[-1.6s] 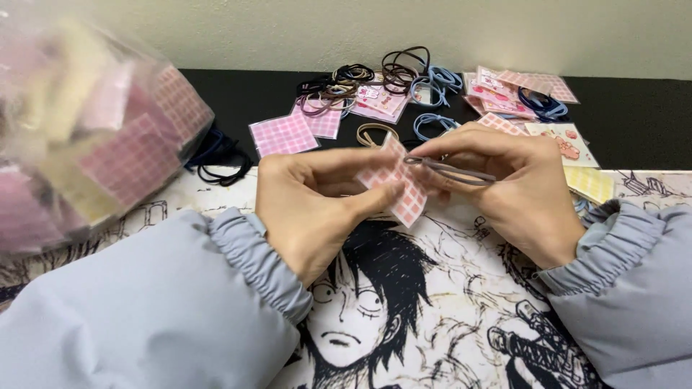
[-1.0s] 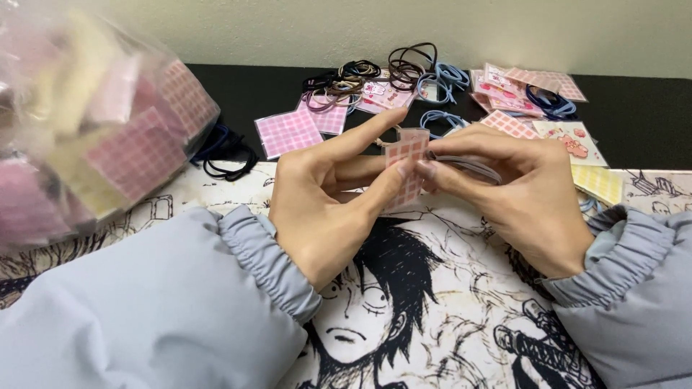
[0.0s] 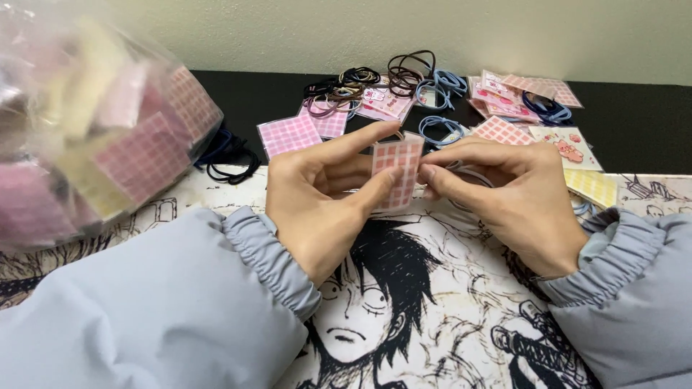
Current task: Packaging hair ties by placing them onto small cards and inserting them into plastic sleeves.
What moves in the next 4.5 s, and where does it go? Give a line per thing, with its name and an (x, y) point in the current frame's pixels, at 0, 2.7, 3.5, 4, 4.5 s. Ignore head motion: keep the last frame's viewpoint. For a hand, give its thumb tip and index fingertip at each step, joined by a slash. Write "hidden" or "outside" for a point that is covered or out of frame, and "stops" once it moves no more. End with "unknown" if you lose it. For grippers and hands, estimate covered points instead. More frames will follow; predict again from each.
coral gingham card in plastic sleeve: (396, 173) (438, 184) (407, 179) (369, 180) (346, 176)
grey hair ties: (470, 182) hidden (481, 188) (488, 183) (448, 204)
left hand: (406, 173)/(398, 121) (406, 241)/(416, 198) (419, 186)/(419, 151) (413, 179)/(401, 160) (395, 164)/(382, 148)
right hand: (426, 177)/(422, 159) (440, 181)/(436, 151) (425, 183)/(417, 165) (429, 180)/(419, 162) (410, 218)/(399, 164)

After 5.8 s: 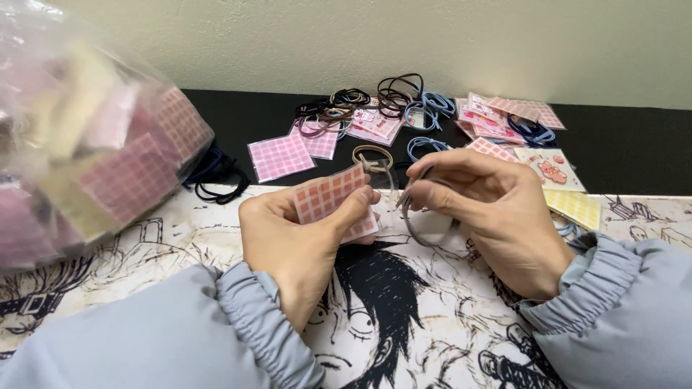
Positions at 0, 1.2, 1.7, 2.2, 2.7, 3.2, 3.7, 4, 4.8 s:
coral gingham card in plastic sleeve: (334, 201) (364, 212) (351, 209) (375, 219) (391, 192) (394, 195) (401, 194) (397, 196) (377, 179)
left hand: (374, 190)/(365, 184) (406, 216)/(394, 184) (392, 199)/(379, 176) (420, 227)/(411, 188) (394, 198)/(385, 180) (397, 207)/(386, 184) (399, 208)/(392, 183) (398, 206)/(392, 183) (383, 193)/(358, 157)
right hand: (417, 193)/(410, 172) (407, 199)/(405, 187) (412, 195)/(396, 188) (402, 216)/(380, 210) (418, 188)/(394, 186) (406, 205)/(383, 199) (399, 216)/(372, 214) (393, 221)/(367, 209) (414, 198)/(408, 152)

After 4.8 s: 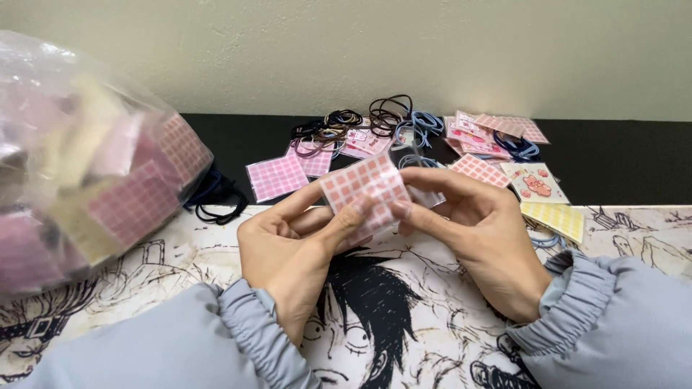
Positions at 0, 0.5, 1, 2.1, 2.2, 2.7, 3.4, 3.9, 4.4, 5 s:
coral gingham card in plastic sleeve: (367, 196) (385, 226) (388, 230) (383, 228) (384, 228) (383, 227) (385, 226) (383, 223) (391, 229) (391, 235)
left hand: (372, 210)/(349, 175) (397, 227)/(390, 200) (393, 216)/(393, 201) (375, 205)/(382, 197) (375, 207)/(380, 196) (374, 203)/(378, 197) (371, 200)/(377, 196) (369, 203)/(375, 196) (387, 220)/(389, 208) (390, 227)/(389, 213)
right hand: (401, 213)/(395, 170) (414, 204)/(398, 184) (420, 195)/(400, 188) (419, 197)/(400, 183) (420, 197)/(401, 181) (421, 193)/(406, 182) (422, 190)/(406, 180) (433, 168)/(401, 179) (425, 183)/(400, 193) (412, 202)/(391, 198)

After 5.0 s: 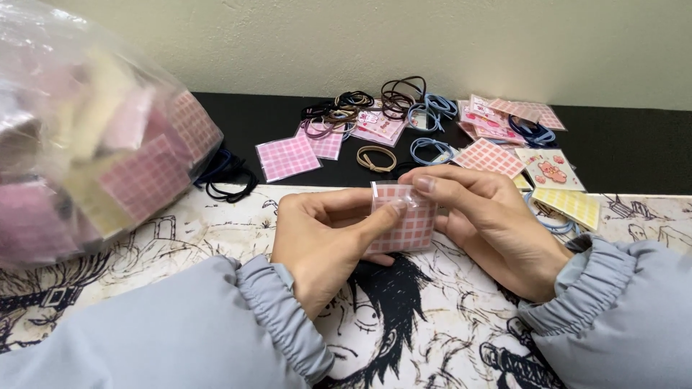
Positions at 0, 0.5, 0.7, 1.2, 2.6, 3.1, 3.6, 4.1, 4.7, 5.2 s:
coral gingham card in plastic sleeve: (403, 217) (405, 217) (406, 216) (405, 216) (380, 235) (376, 224) (379, 220) (396, 132) outside hidden
tan hair ties: (376, 159) (376, 159) (376, 159) (376, 159) (376, 159) (376, 159) (376, 159) hidden hidden (383, 171)
left hand: (403, 208)/(402, 194) (407, 216)/(404, 194) (409, 215)/(407, 196) (408, 214)/(406, 194) (379, 217)/(388, 216) (364, 193)/(377, 198) (359, 196)/(373, 189) (330, 70)/(292, 6) unknown
right hand: (425, 184)/(403, 181) (425, 183)/(403, 182) (425, 184)/(404, 181) (426, 182)/(402, 182) (406, 217)/(396, 214) (414, 208)/(400, 209) (416, 204)/(403, 204) unknown

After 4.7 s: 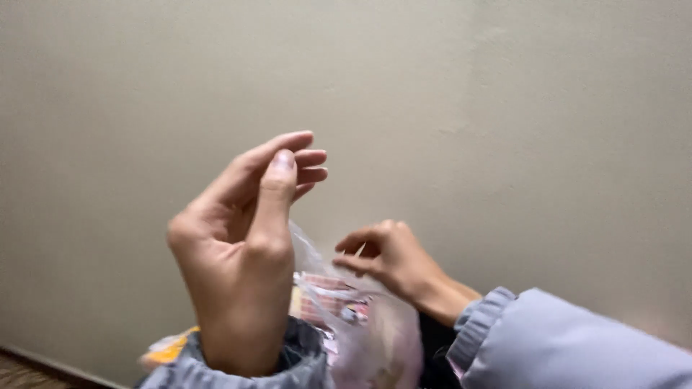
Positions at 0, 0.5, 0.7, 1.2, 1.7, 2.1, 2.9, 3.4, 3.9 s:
pink gingham card in plastic sleeve: (437, 349) (437, 349) (437, 349) (479, 361) (534, 376) (542, 372) (534, 376) stops
tan hair ties: hidden (517, 367) (523, 366) (569, 361) (585, 368) (591, 374) (591, 374) (587, 382) (585, 386)
left hand: (283, 154)/(310, 140) (495, 311)/(505, 312) (482, 372)/(465, 345) (482, 353)/(478, 353) (539, 364)/(532, 356) (552, 368)/(547, 366) outside/(504, 333) (548, 377)/(539, 366) (563, 387)/(552, 373)
right hand: (335, 262)/(340, 259) (516, 379)/(507, 366) (528, 382)/(523, 374) (577, 350)/(555, 344) (585, 339)/(558, 349) (566, 362)/(551, 359) (562, 365)/(556, 359) (558, 380)/(553, 363) (557, 384)/(550, 364)

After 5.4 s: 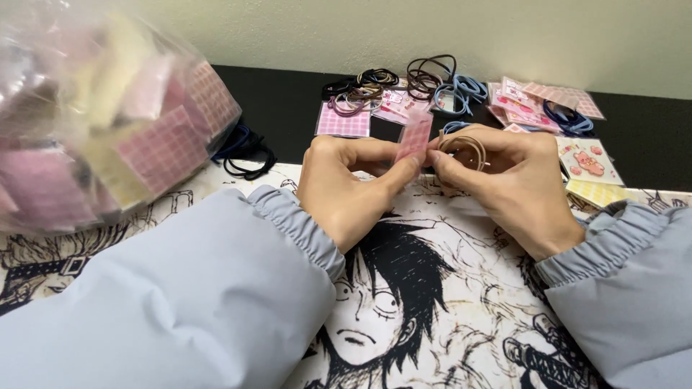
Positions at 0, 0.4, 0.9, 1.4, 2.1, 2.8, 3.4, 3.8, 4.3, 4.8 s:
pink gingham card in plastic sleeve: (414, 143) (416, 147) (404, 142) (384, 139) (376, 150) (387, 151) (386, 151) (385, 150) (388, 151) (425, 145)
tan hair ties: (462, 156) (479, 141) (485, 134) (480, 141) (442, 176) (449, 157) (435, 159) (429, 155) (433, 151) hidden
left hand: (418, 156)/(418, 155) (412, 154)/(416, 153) (396, 133)/(399, 140) (420, 137)/(417, 136) (410, 145)/(403, 145) (418, 154)/(408, 136) (426, 156)/(412, 143) (423, 154)/(410, 143) (424, 158)/(414, 139) (438, 162)/(420, 124)
right hand: (432, 159)/(428, 147) (440, 145)/(440, 147) (451, 128)/(448, 129) (445, 141)/(437, 134) (409, 190)/(417, 156) (433, 158)/(432, 134) (433, 157)/(425, 153) (432, 152)/(415, 159) (428, 160)/(409, 155) (439, 153)/(420, 148)

